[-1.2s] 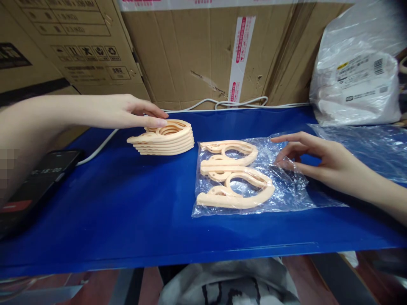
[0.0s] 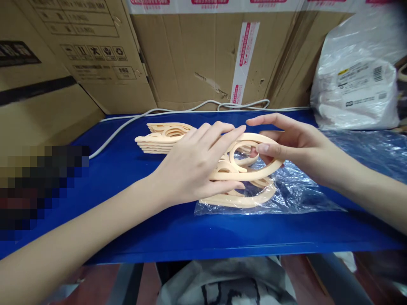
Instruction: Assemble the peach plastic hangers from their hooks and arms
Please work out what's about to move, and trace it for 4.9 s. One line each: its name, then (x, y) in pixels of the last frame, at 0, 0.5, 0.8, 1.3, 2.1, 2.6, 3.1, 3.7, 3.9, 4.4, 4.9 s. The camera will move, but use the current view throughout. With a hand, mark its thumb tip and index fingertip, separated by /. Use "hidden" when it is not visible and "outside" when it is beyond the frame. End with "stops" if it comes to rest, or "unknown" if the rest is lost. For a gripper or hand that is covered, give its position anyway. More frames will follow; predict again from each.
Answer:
peach folding hanger: (245, 158) (248, 158) (253, 160) (329, 146) (251, 162) (238, 161) (235, 159) (234, 152) (237, 153) (229, 153) (235, 160)
clear plastic bag of peach hangers: (258, 186) (258, 186) (258, 186) (254, 177) (255, 179) (256, 180) (256, 179) (260, 177) (260, 177) (246, 171) (242, 169)
left hand: (240, 182)/(251, 132) (242, 183)/(248, 134) (250, 187)/(252, 130) (235, 192)/(242, 144) (235, 179)/(239, 154) (233, 175)/(237, 152) (233, 175)/(242, 157) (269, 199)/(277, 180) (275, 199)/(280, 182) (270, 195)/(280, 189) (275, 206)/(274, 204)
right hand: (255, 146)/(243, 125) (253, 177)/(245, 127) (255, 189)/(239, 130) (335, 155)/(307, 123) (283, 170)/(261, 132) (268, 165)/(251, 133) (273, 148)/(268, 125) (276, 135)/(266, 120) (273, 136)/(264, 121) (268, 154)/(255, 121) (254, 173)/(235, 148)

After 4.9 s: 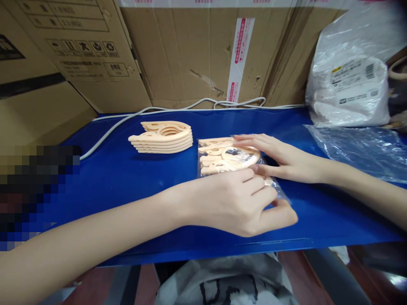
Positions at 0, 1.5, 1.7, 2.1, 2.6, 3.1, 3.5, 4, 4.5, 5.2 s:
peach folding hanger: (230, 158) (224, 115) stops
clear plastic bag of peach hangers: (237, 167) (227, 117) (231, 116) stops
clear plastic bag: (362, 152) hidden (323, 168) (248, 202) (248, 199) (242, 190) (241, 190) stops
left hand: (271, 204)/(270, 202) (242, 139)/(244, 124) (260, 162)/(263, 140) (217, 192)/(226, 173) (201, 226)/(202, 167) (189, 241)/(195, 161) (192, 236)/(197, 156) (192, 232)/(196, 157) (153, 120)/(150, 79) (151, 140)/(156, 120)

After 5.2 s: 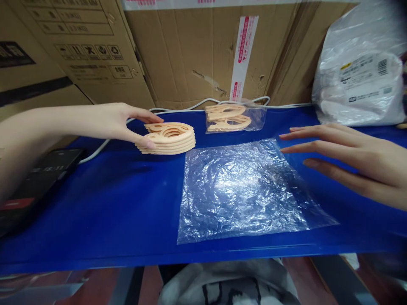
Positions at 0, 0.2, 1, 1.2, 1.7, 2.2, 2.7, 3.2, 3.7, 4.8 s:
peach folding hanger: (166, 132) (166, 132) (170, 137) (193, 137) (232, 155) (232, 158) (232, 163) (231, 164) (231, 162) (235, 164)
left hand: (154, 142)/(159, 121) (155, 137)/(158, 118) (156, 143)/(167, 125) (179, 148)/(190, 119) (219, 176)/(222, 136) (221, 186)/(230, 130) (221, 186)/(231, 134) (219, 185)/(235, 139) (222, 186)/(235, 133) (229, 191)/(232, 138)
right hand: (312, 167)/(281, 157) (306, 165)/(277, 155) (279, 157)/(259, 147) (260, 142)/(248, 133) (254, 150)/(246, 134) (255, 158)/(244, 137) (254, 166)/(243, 140) (253, 169)/(242, 150) (253, 165)/(240, 146) (250, 184)/(238, 137)

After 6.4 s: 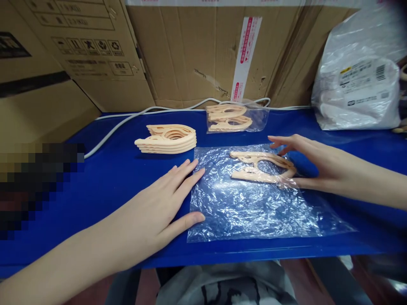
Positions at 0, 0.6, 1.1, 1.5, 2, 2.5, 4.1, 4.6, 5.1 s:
peach folding hanger: (262, 168) (233, 165) (228, 161) (225, 162) (230, 160) stops
peach folding hanger: (167, 136) (167, 136) (167, 136) (167, 136) (167, 136) (167, 136) hidden (284, 192) (256, 194)
left hand: (202, 217)/(208, 170) (202, 215)/(206, 173) (203, 213)/(211, 175) (201, 212)/(208, 177) (208, 207)/(213, 174) (168, 136)/(169, 107) (199, 226)/(210, 164) (199, 228)/(210, 166) (206, 218)/(213, 167)
right hand: (283, 180)/(268, 140) (262, 169)/(255, 140) (258, 165)/(256, 141) (266, 166)/(257, 142) (278, 177)/(264, 147) (282, 169)/(268, 148) unknown

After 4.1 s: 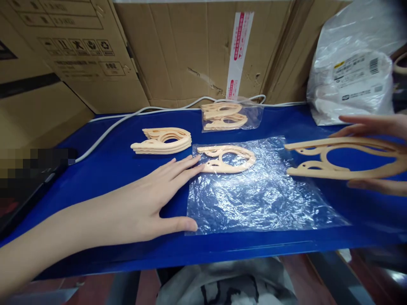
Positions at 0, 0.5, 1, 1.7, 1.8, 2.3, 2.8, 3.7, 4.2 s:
peach folding hanger: hidden (280, 189) (252, 193) (236, 193) (236, 193) (233, 193) (233, 195) stops
left hand: (194, 226)/(204, 163) (195, 228)/(205, 166) (201, 218)/(208, 166) (215, 210)/(208, 168) (214, 211)/(208, 169) (214, 211)/(207, 169) (210, 212)/(209, 165) (212, 212)/(214, 179) (210, 213)/(215, 180)

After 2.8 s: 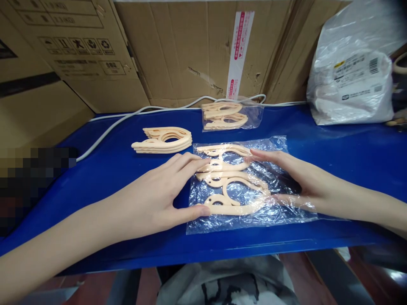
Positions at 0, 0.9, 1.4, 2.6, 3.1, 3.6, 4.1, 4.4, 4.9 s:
peach folding hanger: (163, 137) (163, 137) (163, 137) (163, 137) (164, 137) (241, 175) (246, 179) (256, 179) (295, 172)
left hand: (211, 211)/(210, 165) (212, 211)/(215, 178) (211, 212)/(215, 180) (186, 169)/(192, 133) (158, 141)/(162, 124) (225, 196)/(233, 151) (235, 203)/(240, 148) (251, 208)/(249, 150) (260, 196)/(253, 136)
right hand: (269, 202)/(250, 154) (272, 204)/(254, 156) (269, 200)/(251, 156) (284, 161)/(273, 136) (288, 156)/(279, 133) (278, 168)/(263, 147) (277, 168)/(264, 147) (267, 216)/(257, 144) unknown

